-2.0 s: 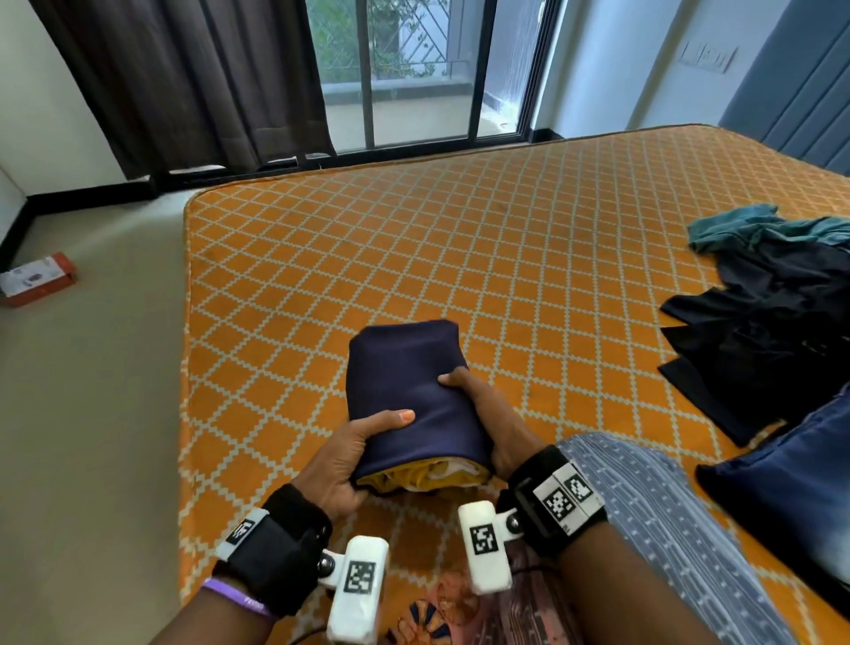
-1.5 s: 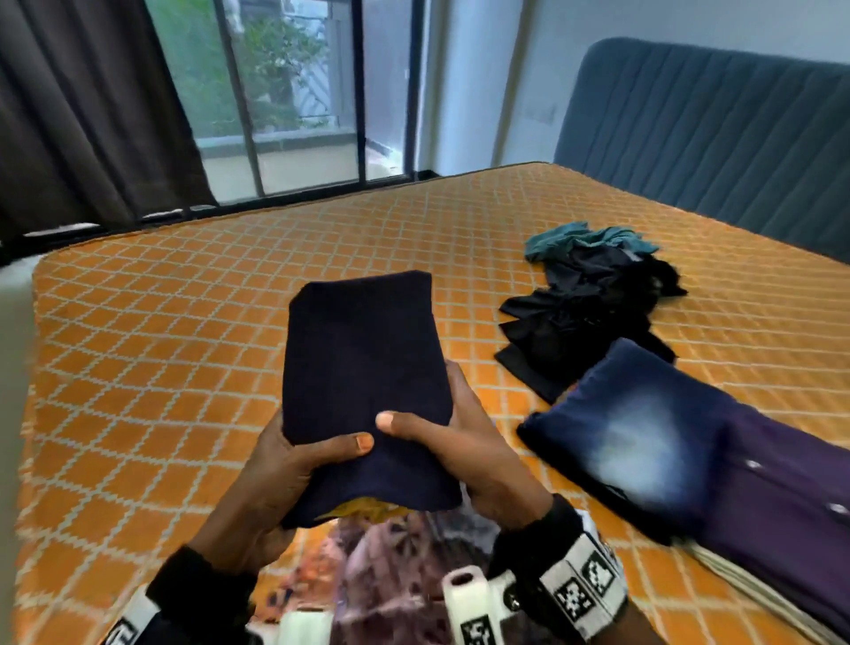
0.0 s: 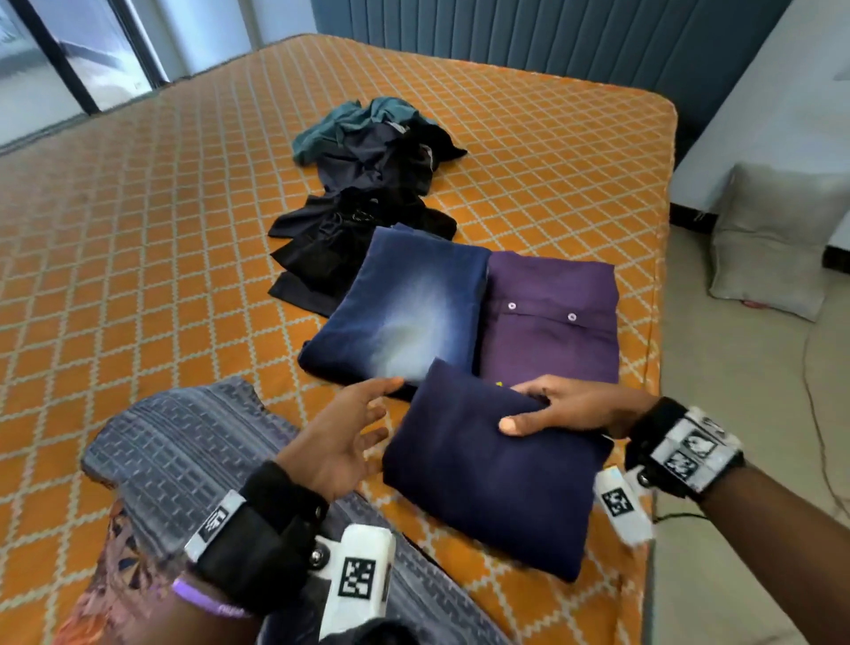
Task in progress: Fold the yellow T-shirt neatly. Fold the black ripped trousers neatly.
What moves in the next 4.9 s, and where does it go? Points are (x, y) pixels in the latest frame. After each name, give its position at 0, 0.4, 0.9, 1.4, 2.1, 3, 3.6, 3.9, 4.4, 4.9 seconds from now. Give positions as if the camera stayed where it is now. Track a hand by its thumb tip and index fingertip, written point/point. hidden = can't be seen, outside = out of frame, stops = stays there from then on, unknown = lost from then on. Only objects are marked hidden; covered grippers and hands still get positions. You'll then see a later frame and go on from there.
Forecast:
folded navy and yellow T-shirt: (494, 465) (495, 469) (497, 448) (505, 422) hidden hidden hidden hidden hidden hidden
black drawstring trousers: (348, 237) (348, 237) (348, 237) (348, 237) (355, 222) outside outside outside outside outside
left hand: (406, 385)/(402, 385) (447, 393)/(443, 401) (444, 361)/(444, 367) (397, 359)/(396, 360) (182, 277)/(178, 272) outside outside outside outside outside
right hand: (502, 428)/(494, 424) (499, 568)/(483, 467) (512, 497)/(497, 405) (525, 450)/(498, 381) (323, 273)/(335, 233) outside outside outside outside outside

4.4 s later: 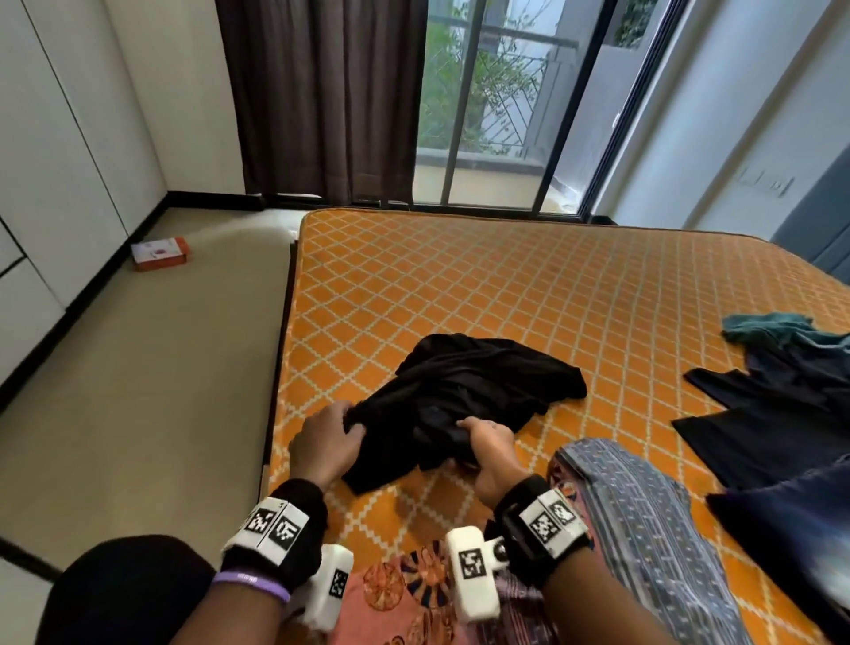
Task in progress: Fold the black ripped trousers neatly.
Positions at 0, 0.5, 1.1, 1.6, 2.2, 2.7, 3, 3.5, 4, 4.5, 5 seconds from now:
black drawstring trousers: (452, 399) (431, 397) (414, 447) (407, 445) (476, 323) (448, 286) (434, 282) (490, 154) (474, 211) (512, 204) (463, 335)
left hand: (360, 420)/(356, 406) (446, 406)/(436, 362) (397, 382)/(417, 370) (409, 393)/(400, 311) (458, 59)/(445, 68) outside outside outside outside outside (395, 175)/(393, 190)
right hand: (455, 425)/(456, 427) (456, 336)/(448, 350) (404, 385)/(412, 374) (414, 370)/(398, 374) (542, 217)/(553, 205) (643, 166)/(619, 190) (696, 63)/(676, 80) outside (702, 54)/(736, 17) (807, 21)/(747, 17) (551, 212)/(528, 229)

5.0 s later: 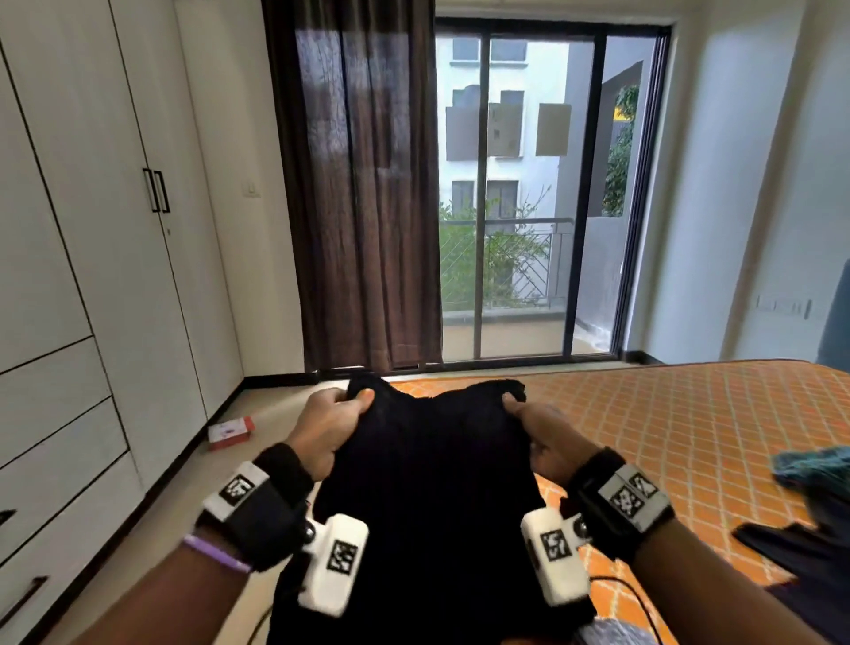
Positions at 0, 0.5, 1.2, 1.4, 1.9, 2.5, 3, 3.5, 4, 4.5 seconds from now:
black drawstring trousers: (436, 512) (445, 532) (424, 512) (431, 480) (432, 317) (493, 234) (541, 290) (515, 381) (481, 345) (440, 458)
left hand: (375, 393)/(375, 402) (433, 388)/(439, 403) (437, 336)/(449, 345) (430, 315)/(426, 297) (357, 276)/(331, 255) (535, 240)/(504, 255) (447, 346)/(447, 373) (432, 406)/(398, 416) (364, 410)/(359, 419) (284, 413)/(290, 410)
right hand: (498, 401)/(485, 414) (434, 408)/(413, 411) (440, 400)/(433, 388) (438, 327)/(445, 323) (480, 70)/(510, 57) outside outside (675, 118)/(687, 137) (642, 107)/(642, 124) (634, 342)/(638, 343)

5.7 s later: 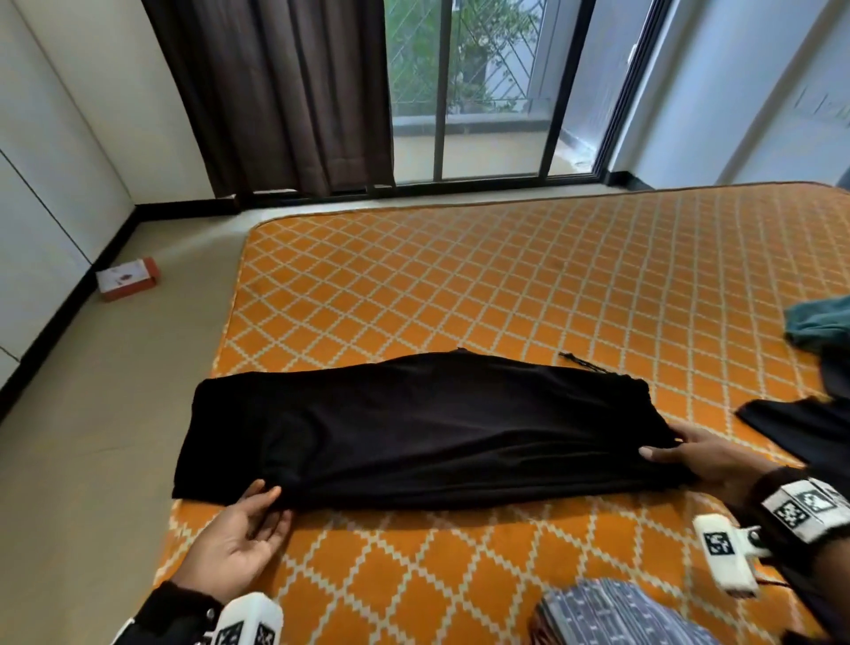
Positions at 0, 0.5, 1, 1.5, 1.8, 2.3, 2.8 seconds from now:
black drawstring trousers: (425, 432) (414, 442) (415, 444) (422, 444) (405, 450) (379, 447) (442, 442)
left hand: (281, 495)/(273, 482) (289, 513)/(268, 505) (296, 471)/(304, 467) (217, 435)/(240, 430) (79, 426)/(86, 432) (148, 359)/(150, 344) (350, 486)/(347, 436)
right hand: (632, 460)/(630, 436) (557, 464)/(546, 420) (480, 423)/(509, 405) (330, 499)/(359, 445) (310, 531)/(354, 447) (314, 484)/(328, 448) (443, 421)/(462, 426)

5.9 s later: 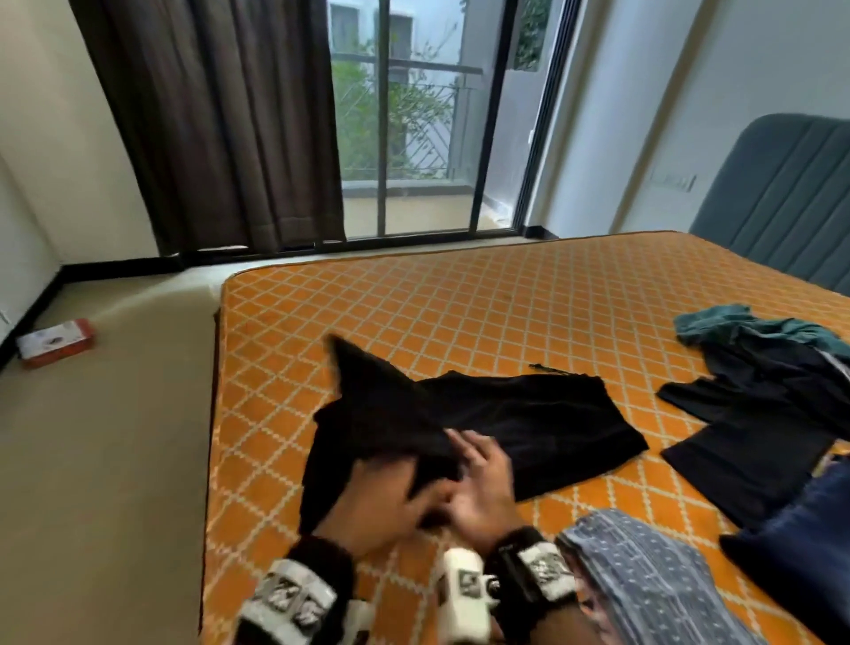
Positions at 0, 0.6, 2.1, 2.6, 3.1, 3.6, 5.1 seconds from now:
black drawstring trousers: (458, 432) (462, 442) (497, 437) (492, 436) (453, 452) (452, 452) (447, 461)
left hand: (449, 478)/(431, 452) (411, 540)/(403, 478) (455, 488)/(424, 443) (388, 472)/(367, 471) (331, 499)/(302, 492) (323, 554)/(315, 553) (382, 487)/(355, 457)
right hand: (450, 439)/(438, 436) (477, 447)/(506, 455) (622, 412)/(620, 396) (420, 457)/(418, 433) (362, 454)/(356, 432) (303, 456)/(299, 426) (496, 428)/(516, 411)

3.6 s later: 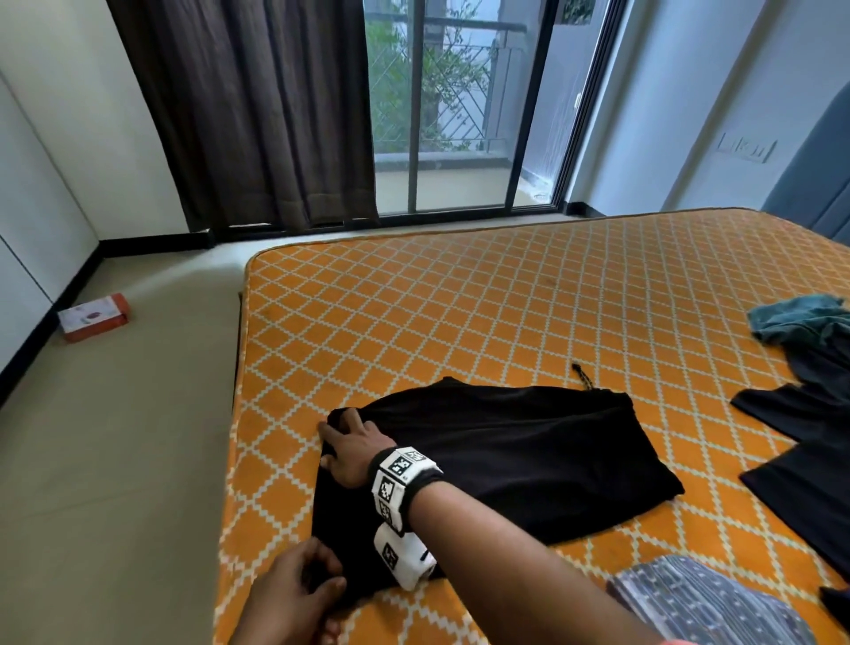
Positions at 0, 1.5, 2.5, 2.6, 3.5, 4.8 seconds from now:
black drawstring trousers: (491, 465) (485, 474) (464, 472) (472, 473) (408, 520) (441, 497)
left hand: (343, 581)/(334, 577) (411, 508)/(380, 465) (319, 441)/(310, 459) (344, 455)/(316, 473) (324, 432)/(358, 424) (430, 610)/(393, 514)
right hand: (324, 459)/(321, 424) (541, 437)/(564, 416) (545, 409)/(565, 384) (477, 444)/(490, 400) (433, 452)/(388, 454) (488, 470)/(519, 436)

